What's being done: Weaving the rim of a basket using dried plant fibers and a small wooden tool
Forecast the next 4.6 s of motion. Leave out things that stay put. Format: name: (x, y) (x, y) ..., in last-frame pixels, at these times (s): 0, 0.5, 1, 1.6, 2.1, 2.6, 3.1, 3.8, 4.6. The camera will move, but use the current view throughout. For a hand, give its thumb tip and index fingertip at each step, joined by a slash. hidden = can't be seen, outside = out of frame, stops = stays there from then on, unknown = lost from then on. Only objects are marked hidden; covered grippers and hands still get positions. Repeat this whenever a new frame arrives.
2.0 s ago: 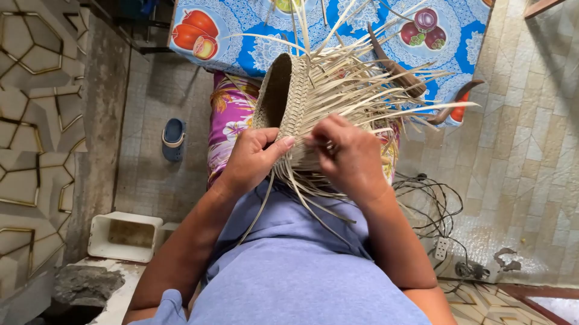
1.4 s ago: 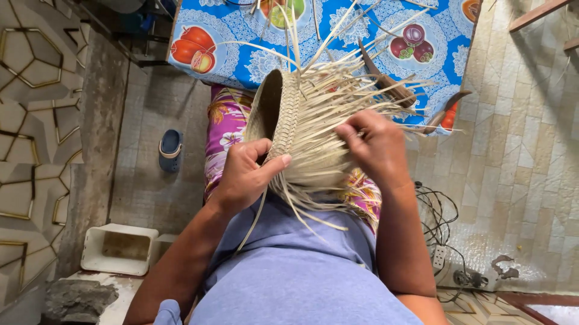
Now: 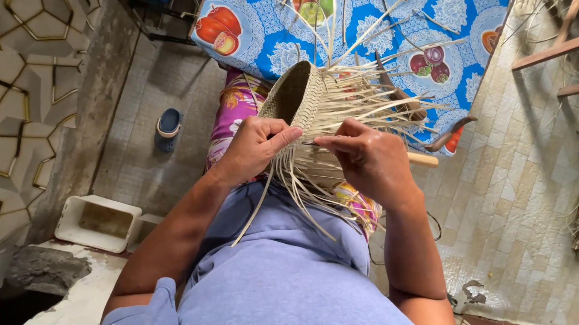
woven straw basket with loose fibers: (312, 122) (315, 117) (321, 116) (318, 120) (319, 116) stops
awl with light wooden handle: (380, 153) (361, 137) (362, 140) (361, 143) (367, 142) (367, 144) (362, 141) (360, 142) (371, 150)
left hand: (299, 128)/(284, 151) (299, 146)/(305, 134) (304, 149)/(301, 145) (295, 170)/(307, 155) (304, 148)/(294, 162) (298, 147)/(300, 147) (291, 150)/(288, 148) (282, 147)/(279, 150) (291, 146)/(287, 146)
right hand: (337, 145)/(319, 151) (317, 139)/(323, 144) (314, 142)/(321, 144) (314, 146)/(322, 145) (313, 141)/(309, 125) (317, 144)/(319, 151) (324, 143)/(327, 144) (323, 146)/(310, 146) (338, 152)/(307, 141)

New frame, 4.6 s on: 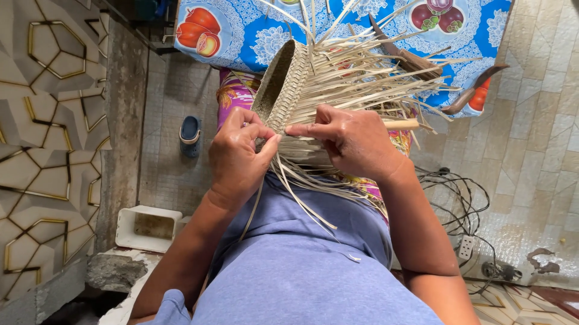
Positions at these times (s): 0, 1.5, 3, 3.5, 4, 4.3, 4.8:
awl with light wooden handle: (360, 128) hidden (366, 139) (358, 133) (348, 125) (348, 127) (353, 127)
left hand: (275, 139)/(270, 139) (279, 130)/(270, 149) (279, 115)/(251, 140) (281, 119)/(271, 144) (266, 151)/(274, 114) (294, 184)/(291, 182) (297, 191)/(297, 191)
right hand: (325, 136)/(289, 131) (316, 132)/(326, 136) (315, 133)/(298, 131) (312, 137)/(304, 142) (299, 135)/(303, 136) (300, 137)/(303, 136) (300, 140)/(304, 138)

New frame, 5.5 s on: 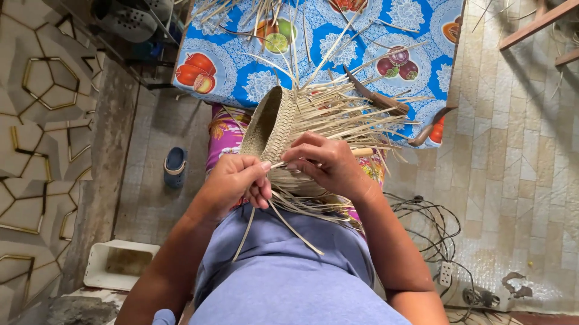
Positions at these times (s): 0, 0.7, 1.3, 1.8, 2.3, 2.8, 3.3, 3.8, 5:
awl with light wooden handle: (337, 156) (334, 157) (330, 155) (332, 154) (335, 154) (334, 155) (340, 158) (335, 174) (335, 179)
left hand: (271, 164)/(263, 183) (285, 163)/(282, 161) (262, 169)/(262, 168) (260, 171)/(257, 172) (260, 170)/(257, 171) (263, 171)/(258, 174) (260, 173)/(256, 171) (272, 165)/(267, 161) (273, 164)/(268, 174)
right hand: (286, 163)/(281, 160) (289, 158)/(293, 163) (287, 165)/(289, 162) (290, 162)/(287, 163) (300, 162)/(283, 163) (300, 162)/(281, 163) (309, 165)/(284, 162) (292, 176)/(295, 170) (291, 173)/(299, 171)

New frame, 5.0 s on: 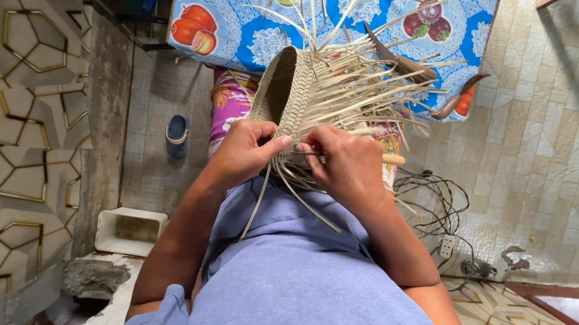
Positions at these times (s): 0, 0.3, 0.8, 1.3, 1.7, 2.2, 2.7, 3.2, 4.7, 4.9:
awl with light wooden handle: (353, 156) (360, 145) (375, 141) (438, 127) (385, 136) (378, 139) (355, 130) stops
left hand: (283, 137)/(278, 149) (283, 139)/(276, 148) (293, 149)/(284, 146) (288, 133)/(283, 134) (285, 118)/(268, 142) (286, 121)/(266, 145) (285, 124)/(281, 142) (289, 123)/(286, 142) (247, 179)/(242, 209) (270, 149)/(260, 177)
right hand: (304, 148)/(312, 146) (320, 140)/(326, 138) (337, 134)/(344, 134) (376, 93)/(400, 85) (325, 134)/(307, 127) (323, 133)/(302, 130) (306, 135)/(309, 141) (307, 139)/(310, 141) (298, 137)/(299, 128) (296, 141)/(294, 115)

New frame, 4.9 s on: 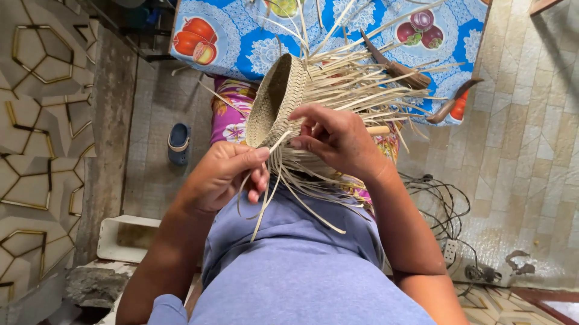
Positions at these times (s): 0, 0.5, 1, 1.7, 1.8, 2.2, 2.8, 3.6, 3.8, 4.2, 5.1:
woven straw basket with loose fibers: (295, 113) (294, 115) (307, 114) (305, 114) (306, 115) (300, 114) (302, 115) (309, 118) (308, 118) (310, 115) (301, 113)
knife with thick dark wooden handle: (393, 67) (393, 67) (393, 67) (451, 42) (385, 111) (327, 132) (325, 146) (393, 68) (403, 74) stops
left hand: (268, 152)/(258, 180) (288, 151)/(286, 145) (274, 134)/(274, 139) (298, 127)/(295, 126) (305, 133)/(302, 130) (320, 147)/(321, 140) (315, 148)/(320, 144) (270, 132)/(272, 128) (284, 140)/(284, 135) (299, 148)/(301, 148) (264, 148)/(262, 145)
right hand: (292, 144)/(290, 119) (292, 138)/(300, 141) (404, 27)/(400, 32) (457, 38)/(434, 57) (388, 106)/(379, 114) (328, 127)/(325, 153) (322, 135)/(328, 169) (372, 42)/(381, 42) (420, 15)/(415, 18) (313, 150)/(306, 145) (320, 147)/(315, 150)

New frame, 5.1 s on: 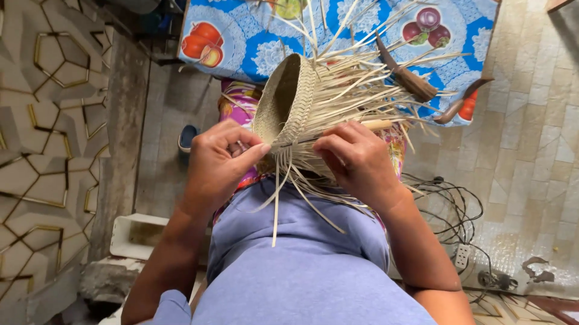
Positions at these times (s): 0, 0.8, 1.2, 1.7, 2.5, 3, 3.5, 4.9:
awl with light wooden handle: (342, 133) (352, 137) (352, 135) (357, 136) (359, 158) (334, 162) (418, 149) (333, 163)
left hand: (265, 147)/(262, 144) (276, 151)/(268, 153) (275, 153)/(269, 154) (276, 151)/(271, 153) (280, 150)/(279, 147) (287, 146)/(273, 119) (285, 142)/(270, 155) (292, 143)/(281, 157)
right hand: (319, 146)/(315, 149) (315, 141)/(310, 141) (324, 142)/(303, 141) (328, 144)/(297, 143) (323, 151)/(322, 145) (298, 154)/(302, 147) (388, 125)/(392, 129) (300, 141)/(311, 147)

